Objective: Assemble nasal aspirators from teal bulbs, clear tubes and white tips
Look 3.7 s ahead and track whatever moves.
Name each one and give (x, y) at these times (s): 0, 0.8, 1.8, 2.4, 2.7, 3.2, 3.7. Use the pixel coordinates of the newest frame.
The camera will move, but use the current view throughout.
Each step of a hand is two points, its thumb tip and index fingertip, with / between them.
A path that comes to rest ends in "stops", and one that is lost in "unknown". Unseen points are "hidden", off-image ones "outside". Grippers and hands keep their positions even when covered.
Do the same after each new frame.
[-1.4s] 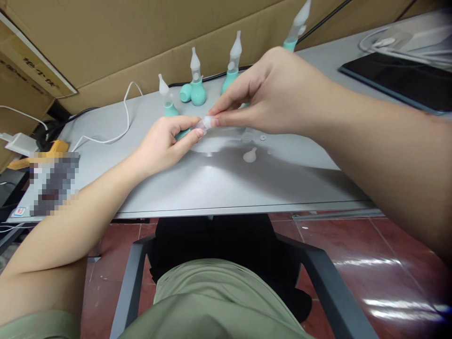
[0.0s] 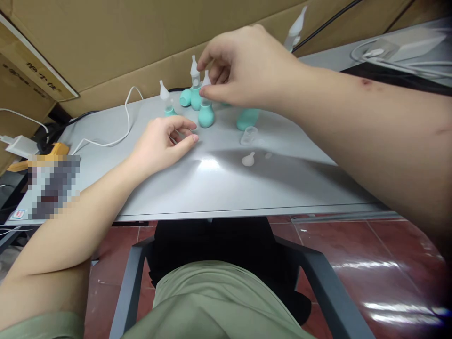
assembled teal nasal aspirator: (206, 105) (201, 94) stops
white tip: (248, 160) (248, 160) (231, 129) (228, 116) (227, 115) (226, 120) (229, 125)
left hand: (194, 139)/(195, 132) (209, 162)/(225, 153) (238, 129)/(225, 127) (221, 113)/(223, 111) (221, 116)/(225, 109) (223, 116)/(230, 116) (225, 124)/(227, 122)
right hand: (206, 91)/(193, 76) (254, 66)/(257, 75) (248, 131)/(257, 123) (228, 111)/(232, 111) (224, 116)/(236, 116) (224, 125)/(233, 118) (221, 131)/(230, 119)

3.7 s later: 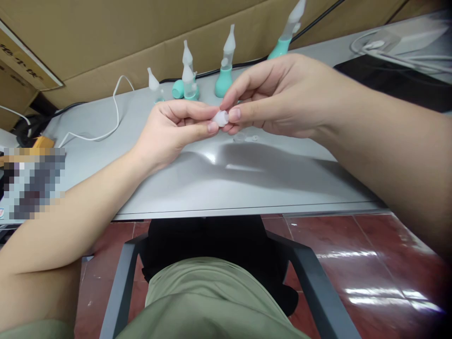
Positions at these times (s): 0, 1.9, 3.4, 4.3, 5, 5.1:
clear tube: (242, 136) (242, 136) (220, 121) (215, 119) (214, 115) (214, 114)
white tip: (221, 119) hidden (207, 150) stops
small white valve cap: (255, 138) hidden (226, 118) (222, 117) hidden hidden
left hand: (217, 117)/(220, 115) (221, 141)/(244, 124) (219, 116)/(213, 125) (220, 123)/(209, 119) (224, 118)/(209, 117) (225, 113)/(210, 117)

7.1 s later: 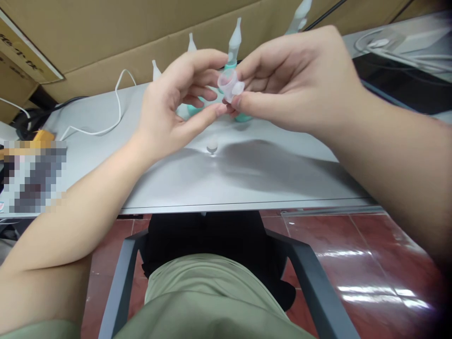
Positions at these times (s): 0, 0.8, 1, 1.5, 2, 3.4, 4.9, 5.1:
teal bulb: (243, 116) (243, 116) (243, 116) (232, 107) (208, 106) (202, 112) (198, 114) (195, 118)
clear tube: (230, 87) (238, 116) (245, 76) (237, 67) (249, 59) (228, 97) (220, 103) (213, 102)
small white valve cap: (238, 89) (243, 116) (250, 81) hidden hidden hidden hidden hidden
left hand: (223, 119)/(221, 63) (207, 149)/(217, 145) (213, 151)/(219, 141) (226, 109)/(214, 107) (218, 108)/(217, 110) (224, 112)/(217, 117) (214, 116)/(212, 120) (214, 108)/(209, 105)
right hand: (211, 111)/(224, 99) (245, 123)/(240, 121) (246, 91)/(240, 82) (228, 93)/(229, 75) (216, 78)/(244, 68) (214, 114)/(217, 103) (214, 114)/(207, 111) (214, 109)/(224, 82)

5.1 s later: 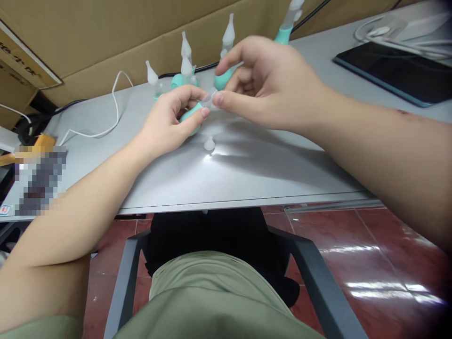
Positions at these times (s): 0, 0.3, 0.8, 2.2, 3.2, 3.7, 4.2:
teal bulb: (191, 117) (189, 121) (190, 126) hidden (206, 122) (225, 88) hidden
clear tube: (209, 100) (204, 104) (211, 110) (208, 116) (217, 97) (229, 61) hidden
white tip: (209, 145) (209, 144) (222, 96) (217, 114) (231, 76) (232, 39) hidden
left hand: (210, 106)/(206, 104) (204, 108)/(202, 108) (222, 115)/(213, 118) (207, 127)/(190, 134) (224, 110)/(211, 103) (159, 13)/(136, 44) (170, 83)/(146, 67)
right hand: (209, 107)/(219, 80) (212, 145)/(207, 146) (211, 100)/(221, 93) (213, 114)/(215, 115) (213, 107)/(219, 99) (231, 64)/(222, 62) unknown

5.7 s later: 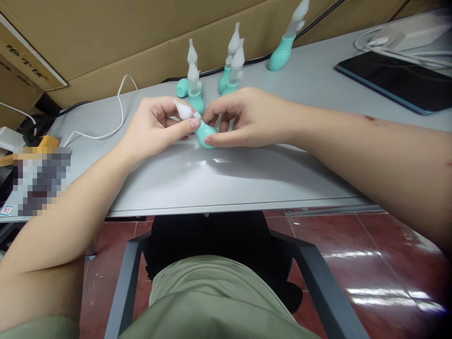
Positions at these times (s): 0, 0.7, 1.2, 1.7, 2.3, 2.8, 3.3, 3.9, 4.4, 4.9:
teal bulb: (207, 136) (209, 140) (211, 146) (211, 151) (204, 127) (196, 117) stops
clear tube: (195, 120) (195, 125) (194, 131) (193, 137) (184, 136) (194, 149) (194, 149) (196, 146) (193, 146) (188, 141)
white tip: (184, 110) (182, 117) (181, 122) (181, 126) (170, 118) (189, 134) (192, 136) (197, 133) (196, 129) (205, 149)
left hand: (212, 125)/(192, 122) (212, 132)/(192, 123) (210, 135)/(196, 131) (206, 137)/(196, 134) (201, 137)/(186, 128) (204, 161)/(202, 137) (206, 159)/(195, 142) (217, 153)/(195, 147) (210, 151)/(197, 147) (201, 153)/(192, 139)
right hand: (200, 145)/(204, 136) (191, 149)/(209, 145) (195, 158)/(213, 152) (197, 162)/(213, 157) (194, 140)/(196, 130) (196, 128)/(187, 109) (184, 141)/(190, 136) (188, 140)/(195, 136) (187, 135)/(203, 134) (198, 157)/(202, 149)

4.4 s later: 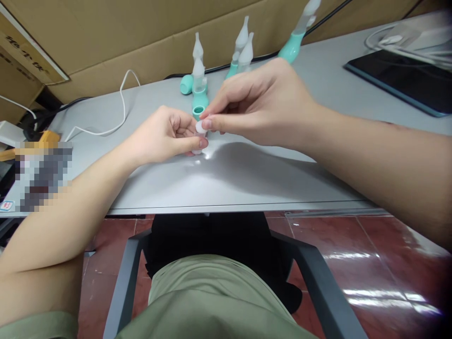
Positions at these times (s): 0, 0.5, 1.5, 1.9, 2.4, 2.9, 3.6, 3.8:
clear tube: (198, 144) (192, 139) (193, 119) (195, 120) (197, 123) stops
white tip: (201, 126) (210, 148) (206, 161) stops
left hand: (214, 149)/(200, 145) (205, 152)/(196, 137) (220, 133)/(188, 123) (221, 134)/(196, 125) (220, 136)/(197, 127) (221, 138)/(196, 126) (221, 142)/(194, 128) (218, 144)/(194, 128)
right hand: (192, 133)/(209, 131) (202, 156)/(207, 148) (191, 123)/(205, 123) (183, 127)/(210, 123) (190, 124)/(211, 126) (191, 139)/(207, 125) (188, 134)/(208, 128) (191, 135)/(206, 130)

